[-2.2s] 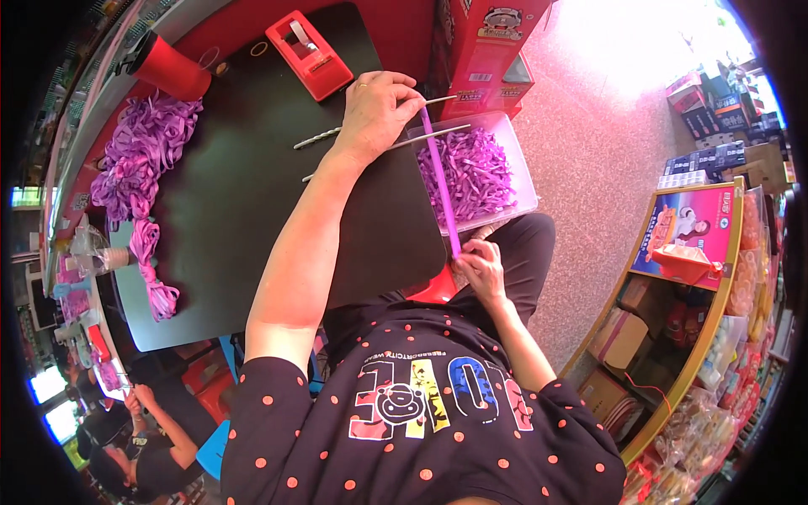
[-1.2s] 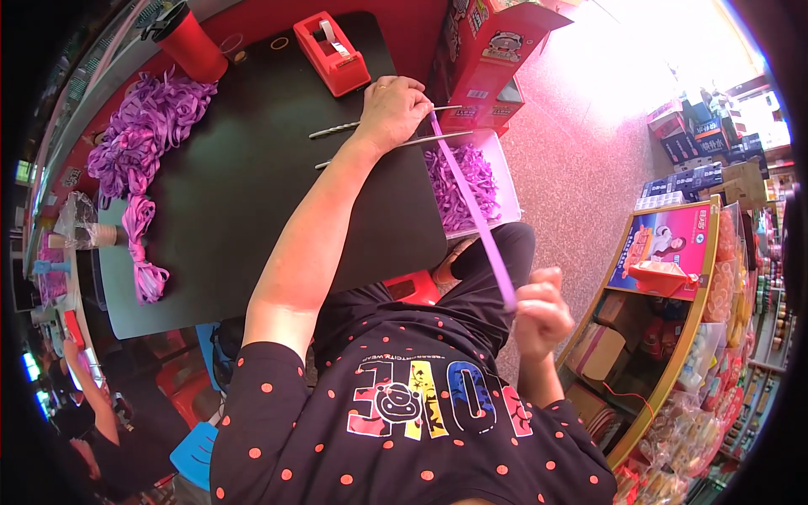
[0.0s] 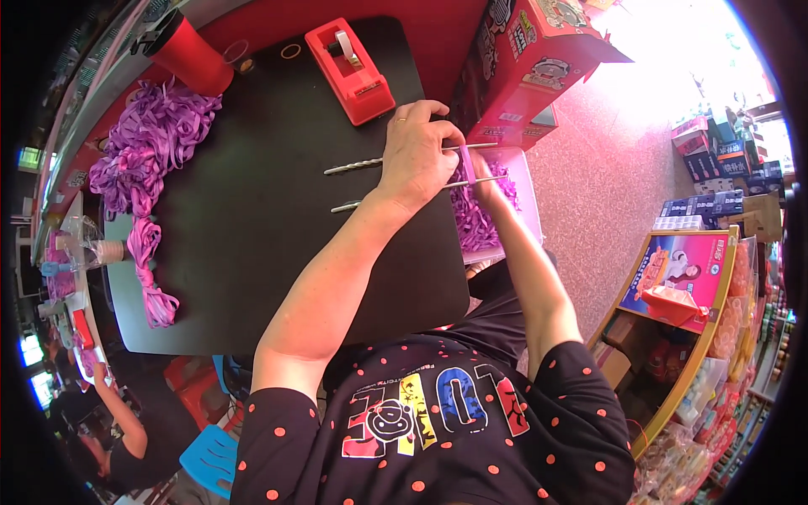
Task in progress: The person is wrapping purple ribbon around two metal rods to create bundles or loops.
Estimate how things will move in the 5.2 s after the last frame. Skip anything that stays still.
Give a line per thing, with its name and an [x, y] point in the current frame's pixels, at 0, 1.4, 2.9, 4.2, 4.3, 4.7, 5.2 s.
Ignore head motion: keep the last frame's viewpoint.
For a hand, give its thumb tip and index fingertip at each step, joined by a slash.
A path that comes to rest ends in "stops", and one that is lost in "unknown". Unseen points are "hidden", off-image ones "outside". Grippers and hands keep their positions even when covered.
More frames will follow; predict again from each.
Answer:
purple ribbon strip: [467, 168] [459, 132] [463, 159] stops
left hand: [441, 151]/[450, 143] [443, 149]/[444, 145] [465, 170]/[500, 184] [451, 166]/[490, 157] [451, 166]/[490, 157] [453, 165]/[482, 153] [458, 164]/[494, 152]
right hand: [456, 147]/[442, 144] [508, 70]/[470, 56] [492, 159]/[484, 157] [364, 53]/[376, 62] [364, 53]/[377, 62] [379, 62]/[383, 66] [391, 83]/[402, 80]

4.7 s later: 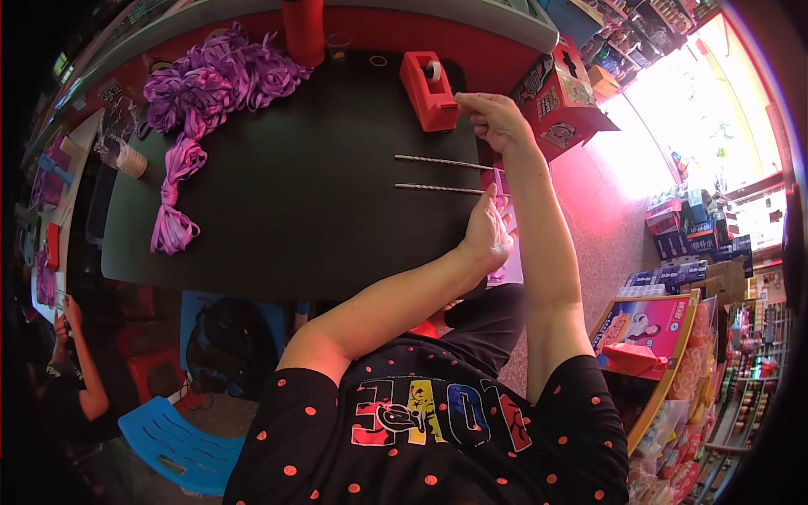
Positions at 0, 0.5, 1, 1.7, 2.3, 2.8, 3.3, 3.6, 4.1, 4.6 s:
left hand: [490, 183]/[506, 184] [495, 182]/[521, 180] [515, 202]/[506, 193] [521, 212]/[497, 191] [515, 210]/[507, 194] [516, 213]/[502, 190] [514, 217]/[510, 197] stops
right hand: [460, 94]/[460, 98] [457, 114]/[462, 115] [530, 172]/[522, 198] [541, 200]/[534, 198] [515, 179]/[510, 182] [497, 184]/[496, 189] [506, 182]/[492, 188] [491, 195]/[475, 178] [493, 189]/[484, 187] [496, 186]/[490, 186]

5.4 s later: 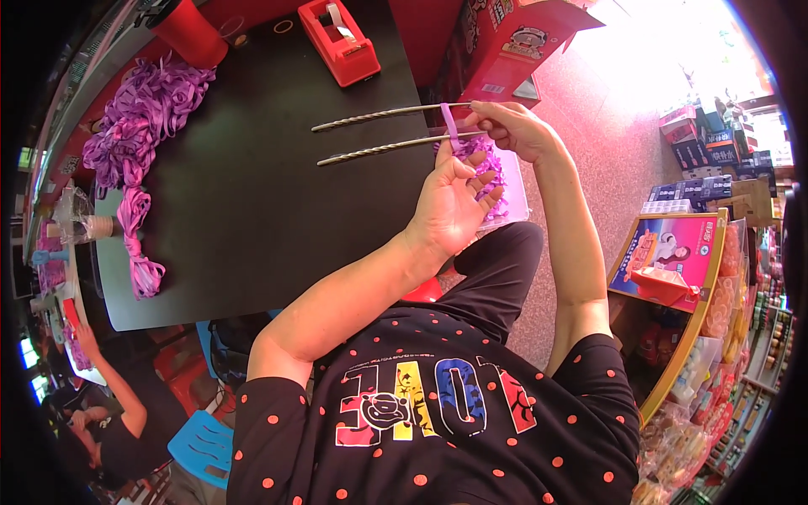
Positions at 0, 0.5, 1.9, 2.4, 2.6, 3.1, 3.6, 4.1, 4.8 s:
hank of purple ribbons: [138, 241] [138, 241] [138, 241] [138, 241] [138, 241] [138, 241] [139, 234] [173, 234] [209, 212]
left hand: [473, 171]/[470, 136] [465, 167]/[468, 141] [464, 168]/[467, 142] [470, 167]/[470, 138] [498, 183]/[504, 163] [452, 162]/[407, 106] [142, 236]/[121, 238] [166, 244]/[149, 247] [213, 228]/[188, 217]
right hand: [480, 106]/[474, 124] [451, 129]/[442, 133] [477, 131]/[459, 122] [467, 100]/[462, 81] [453, 111]/[447, 103] [478, 106]/[472, 99] [553, 142]/[550, 134] [230, 226]/[209, 204] [218, 210]/[200, 191]

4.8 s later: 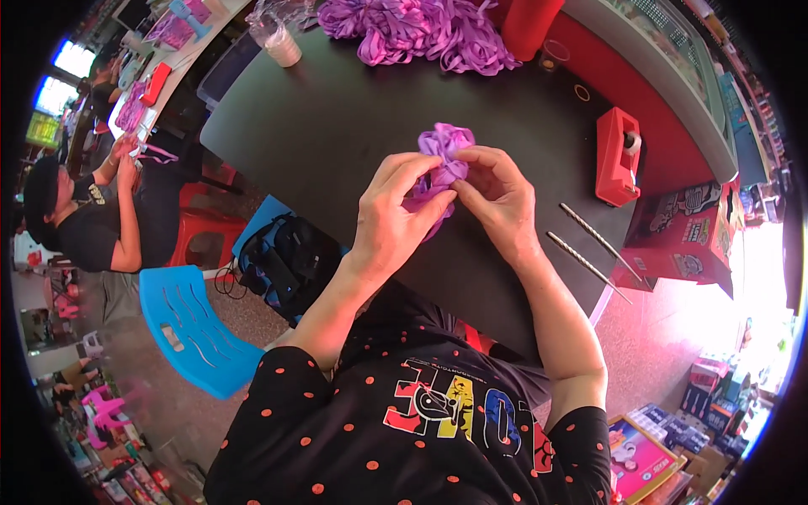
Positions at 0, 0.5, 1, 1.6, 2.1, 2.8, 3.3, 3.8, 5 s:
hank of purple ribbons: [439, 170] [433, 165] [430, 191] [437, 188] [436, 184] [426, 170] [446, 150] [436, 151] [436, 151]
left hand: [445, 192]/[439, 164] [432, 196]/[436, 182] [428, 192]/[431, 184] [422, 185]/[426, 173] [417, 185]/[415, 175] [379, 188]/[376, 188] [343, 134]/[346, 131] [341, 99]/[331, 91] [439, 66]/[439, 54]
right hand: [459, 183]/[460, 153] [463, 187]/[458, 160] [455, 182]/[445, 182] [468, 164]/[461, 149] [456, 173]/[450, 156] [478, 154]/[470, 147] [549, 122]/[541, 93] [513, 258]/[482, 244] [568, 318]/[566, 306]

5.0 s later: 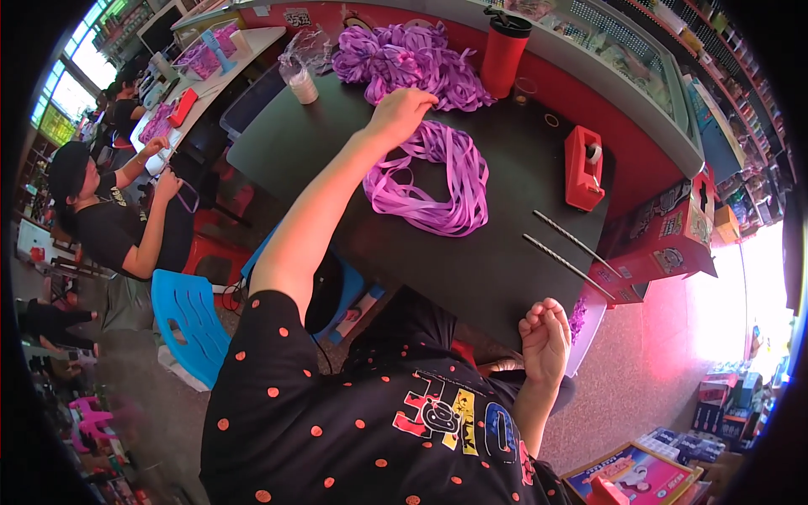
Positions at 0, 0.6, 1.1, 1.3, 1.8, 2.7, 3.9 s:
purple ribbon strip: hidden [441, 121] [365, 288] [409, 366] [601, 375] [596, 270] [569, 280]
left hand: [430, 105]/[430, 95] [434, 116]/[438, 110] [335, 327]/[343, 331] [434, 349]/[446, 337] [627, 344]/[626, 340] [603, 256]/[605, 252] [600, 263]/[599, 259]
right hand: [551, 311]/[548, 301] [554, 311]/[550, 302] [542, 328]/[539, 315] [529, 322]/[525, 286] [632, 367]/[633, 358] [597, 272]/[591, 268] [549, 293]/[548, 296]

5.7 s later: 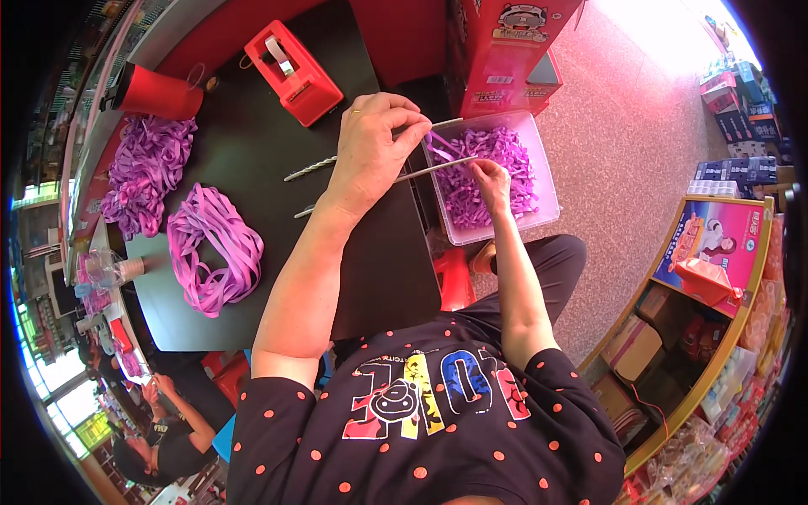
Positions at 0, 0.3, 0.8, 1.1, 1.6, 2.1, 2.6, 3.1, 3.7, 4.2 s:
purple ribbon strip: [444, 150] [446, 143] [437, 152] [440, 154] [439, 155] [438, 167] [450, 191] [461, 229] [476, 265] [414, 57]
right hand: [471, 165]/[471, 162] [472, 152]/[468, 151] [453, 166]/[454, 167] [455, 170]/[457, 171] [451, 165]/[448, 169] [450, 194]/[456, 191] [470, 263]/[472, 253] [480, 332]/[482, 326] [503, 399]/[504, 401] outside

